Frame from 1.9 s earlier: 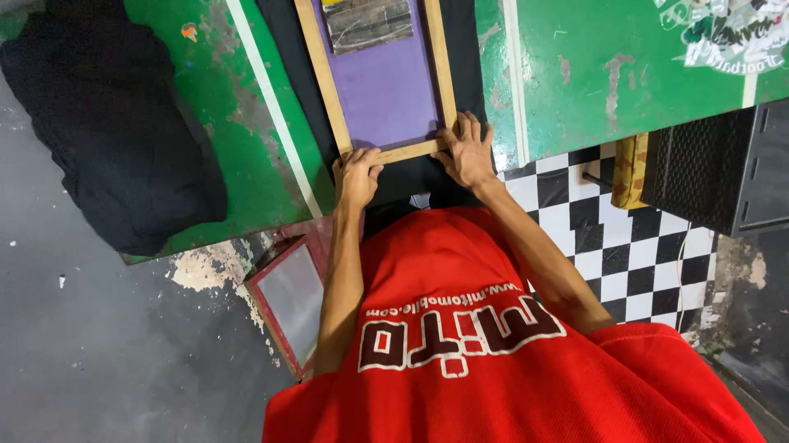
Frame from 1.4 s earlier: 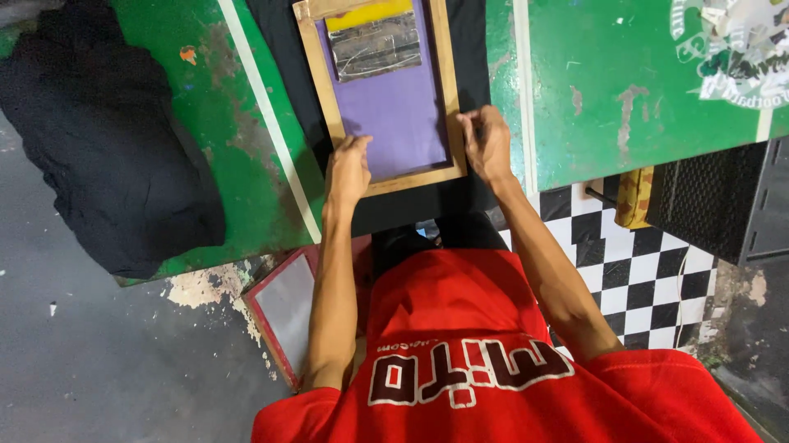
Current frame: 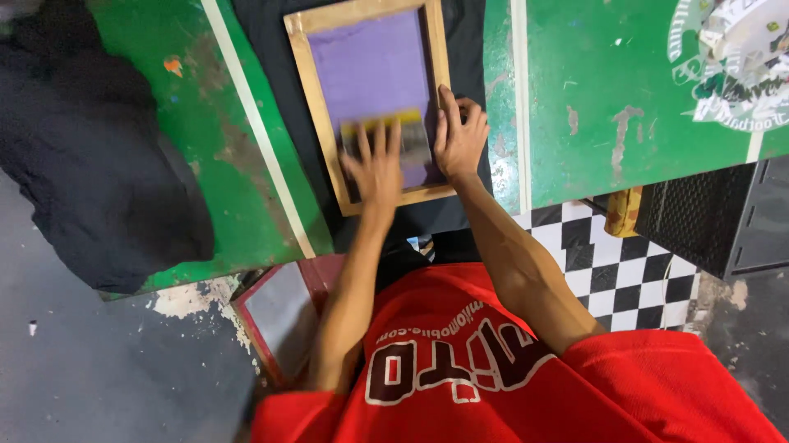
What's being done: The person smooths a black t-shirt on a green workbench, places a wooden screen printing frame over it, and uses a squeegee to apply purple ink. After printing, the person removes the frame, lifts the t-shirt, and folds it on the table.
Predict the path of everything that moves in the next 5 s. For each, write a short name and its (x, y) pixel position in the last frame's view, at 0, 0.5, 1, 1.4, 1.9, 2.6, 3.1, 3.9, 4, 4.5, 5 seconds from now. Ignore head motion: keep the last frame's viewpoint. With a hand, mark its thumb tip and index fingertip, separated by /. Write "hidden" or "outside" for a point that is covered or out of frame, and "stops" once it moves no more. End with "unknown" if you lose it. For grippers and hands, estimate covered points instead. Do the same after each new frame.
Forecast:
squeegee with yellow blade: (385, 141) (377, 98) (387, 151) (381, 134) (375, 94) (376, 75) (393, 173) (381, 90) (387, 134) (383, 140) (373, 70)
left hand: (388, 153)/(396, 117) (386, 129)/(392, 80) (393, 165)/(401, 127) (392, 157)/(394, 112) (382, 118)/(389, 75) (381, 102)/(389, 54) (396, 187)/(404, 151) (386, 114)/(398, 70) (388, 154)/(402, 112) (388, 162)/(396, 120) (366, 110)/(382, 59)

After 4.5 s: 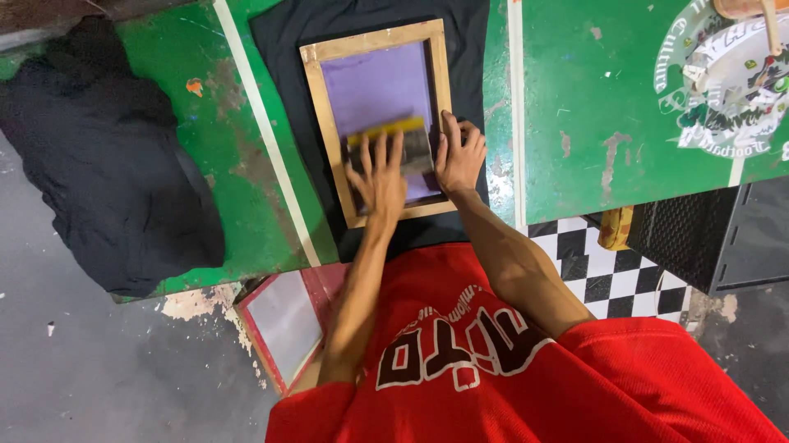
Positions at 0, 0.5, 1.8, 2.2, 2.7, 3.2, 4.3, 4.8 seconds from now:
small wooden screen frame with purple mesh: (380, 121) (383, 117) (374, 116) (381, 132) (380, 146) (378, 143) (376, 101) (379, 95)
squeegee with yellow blade: (388, 149) (381, 88) (371, 54) stops
left hand: (392, 172)/(401, 132) (372, 123)/(390, 75) (374, 213)/(375, 193) (374, 221)/(373, 200) (366, 229)/(368, 206) (363, 227)/(364, 205) (369, 204)/(369, 185) (369, 167)/(367, 143)
right hand: (442, 136)/(445, 111) (445, 134)/(448, 112) (433, 218)/(434, 186) (438, 216)/(442, 197) (440, 219)/(444, 197) (439, 212)/(444, 192) (431, 194)/(437, 179) (428, 155)/(446, 121)

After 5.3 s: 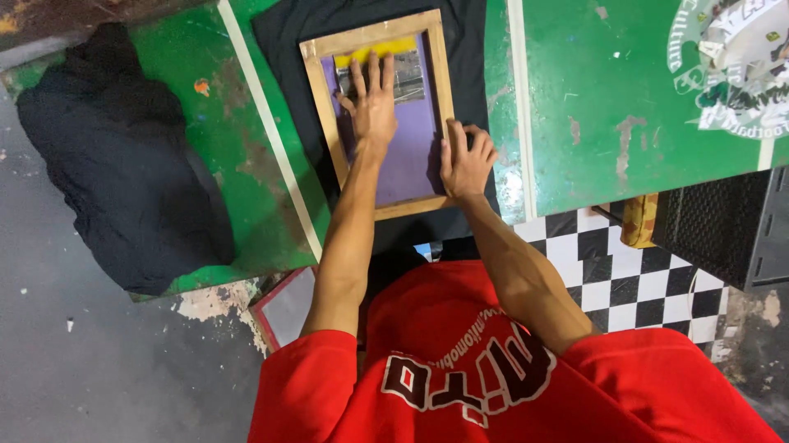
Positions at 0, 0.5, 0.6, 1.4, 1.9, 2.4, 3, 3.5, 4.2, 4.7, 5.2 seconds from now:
small wooden screen frame with purple mesh: (381, 114) (382, 114) (385, 113) (383, 117) (381, 122) (380, 119) (377, 124) (377, 122) (376, 126) stops
squeegee with yellow blade: (378, 74) (381, 79) (388, 116) (386, 83) (404, 199) (382, 88) (389, 167) (378, 106) (377, 98) (397, 198) (369, 95)
left hand: (374, 107)/(390, 55) (384, 100)/(390, 62) (390, 131)/(398, 95) (386, 106)/(394, 66) (405, 212)/(410, 180) (386, 109)/(392, 71) (393, 194)/(397, 151) (379, 128)/(388, 90) (380, 118)/(389, 80) (402, 213)/(405, 184) (374, 119)/(377, 79)
right hand: (445, 140)/(451, 123) (445, 140)/(451, 121) (445, 141)/(452, 121) (445, 146)/(451, 124) (443, 149)/(450, 127) (448, 147)/(452, 128) (441, 153)/(447, 131) stops

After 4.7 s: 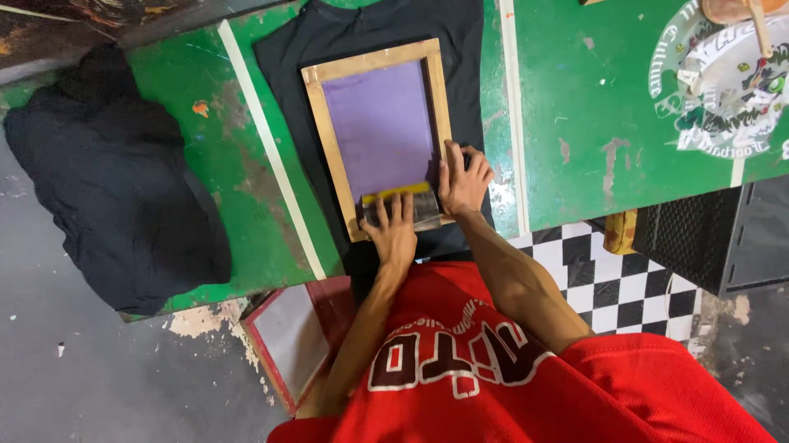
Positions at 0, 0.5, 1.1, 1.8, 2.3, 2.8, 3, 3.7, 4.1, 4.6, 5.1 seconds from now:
small wooden screen frame with purple mesh: (380, 138) (379, 139) (384, 138) (383, 150) (384, 197) (402, 179) (413, 156) (393, 87) (395, 104) (412, 97) (569, 122)
squeegee with yellow blade: (399, 207) (372, 105) (375, 68) stops
left hand: (404, 221)/(407, 192) (377, 129)/(380, 91) (406, 209)/(386, 179) (383, 233)/(378, 218) (376, 257)/(371, 237) (386, 241)/(382, 221) (394, 224)/(390, 204) (389, 190)/(385, 173) (354, 138)/(338, 130) (353, 128)/(337, 119) (484, 152)/(466, 146)
right hand: (444, 163)/(448, 144) (443, 164)/(447, 145) (442, 159)/(448, 137) (445, 223)/(447, 205) (447, 245)/(452, 222) (460, 230)/(464, 205) (470, 216)/(475, 193) (451, 184)/(455, 163) (443, 133)/(467, 115) (458, 120)/(475, 89) (614, 141)/(626, 121)

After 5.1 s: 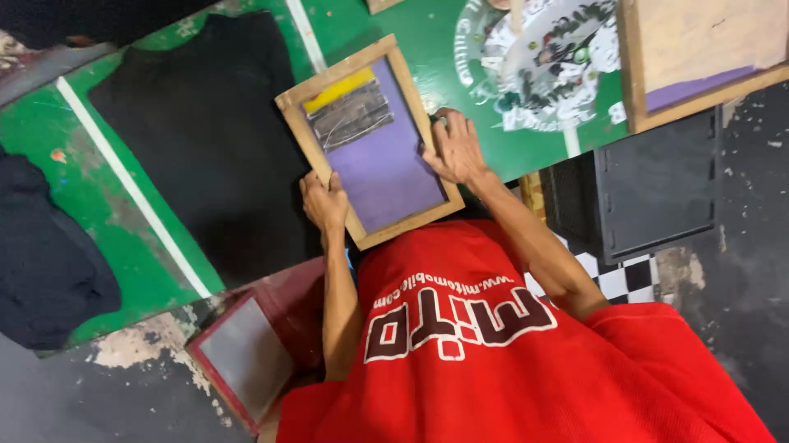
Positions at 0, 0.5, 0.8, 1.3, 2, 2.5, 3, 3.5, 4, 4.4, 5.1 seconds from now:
small wooden screen frame with purple mesh: (370, 143) (423, 125) stops
black t-shirt: (216, 148) (216, 148) (216, 148) (216, 148) (216, 148) (238, 176) (353, 248) (579, 181) (630, 194) (669, 162) (669, 162)
left hand: (332, 178)/(318, 175) (381, 153)/(366, 151) (381, 152)/(368, 150) (343, 170)/(315, 165) (225, 214)/(197, 210) (236, 234)/(234, 236) (309, 254)/(315, 233) (497, 189)/(503, 184) (570, 141)/(554, 150) (555, 169)/(542, 152) (494, 210)/(488, 195)
right hand: (418, 153)/(435, 134) (469, 134)/(485, 123) (469, 133)/(485, 122) (407, 157)/(434, 133) (297, 169)/(335, 159) (296, 213)/(309, 215) (387, 236)/(378, 233) (594, 217)/(586, 211) (708, 222)/(709, 215) (651, 183)/(645, 171) (597, 184)/(590, 173)

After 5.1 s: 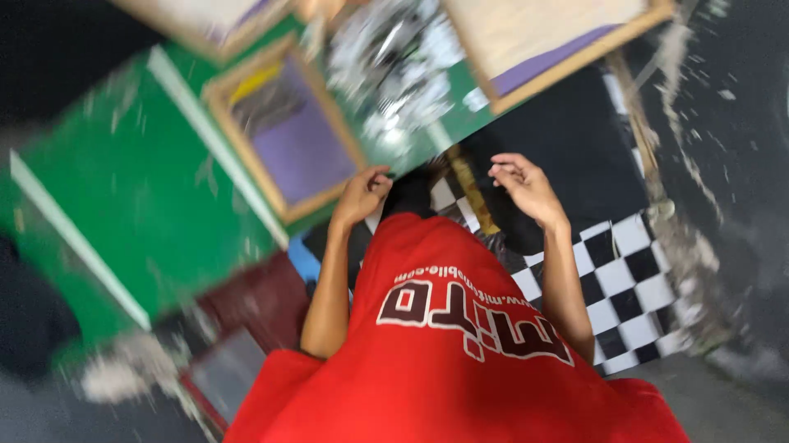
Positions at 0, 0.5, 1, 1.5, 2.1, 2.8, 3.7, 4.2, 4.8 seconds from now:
black t-shirt: (27, 314) (27, 314) (27, 314) (27, 314) (27, 314) (36, 54) (18, 47) (189, 73) (200, 43)
left hand: (391, 188)/(391, 173) (370, 192)/(373, 175) (285, 184)/(285, 170) (220, 170)/(217, 155) (180, 137)/(173, 123) (179, 126)/(186, 125) (142, 110)/(151, 95) (248, 124)/(261, 100) (218, 58)/(226, 56)
right hand: (494, 172)/(491, 161) (433, 176)/(427, 167) (363, 152)/(360, 149) (251, 124)/(248, 114) (191, 88)/(194, 98) (126, 138)/(127, 122) (90, 76)/(103, 85) (225, 53)/(242, 47) (294, 56)/(291, 54)

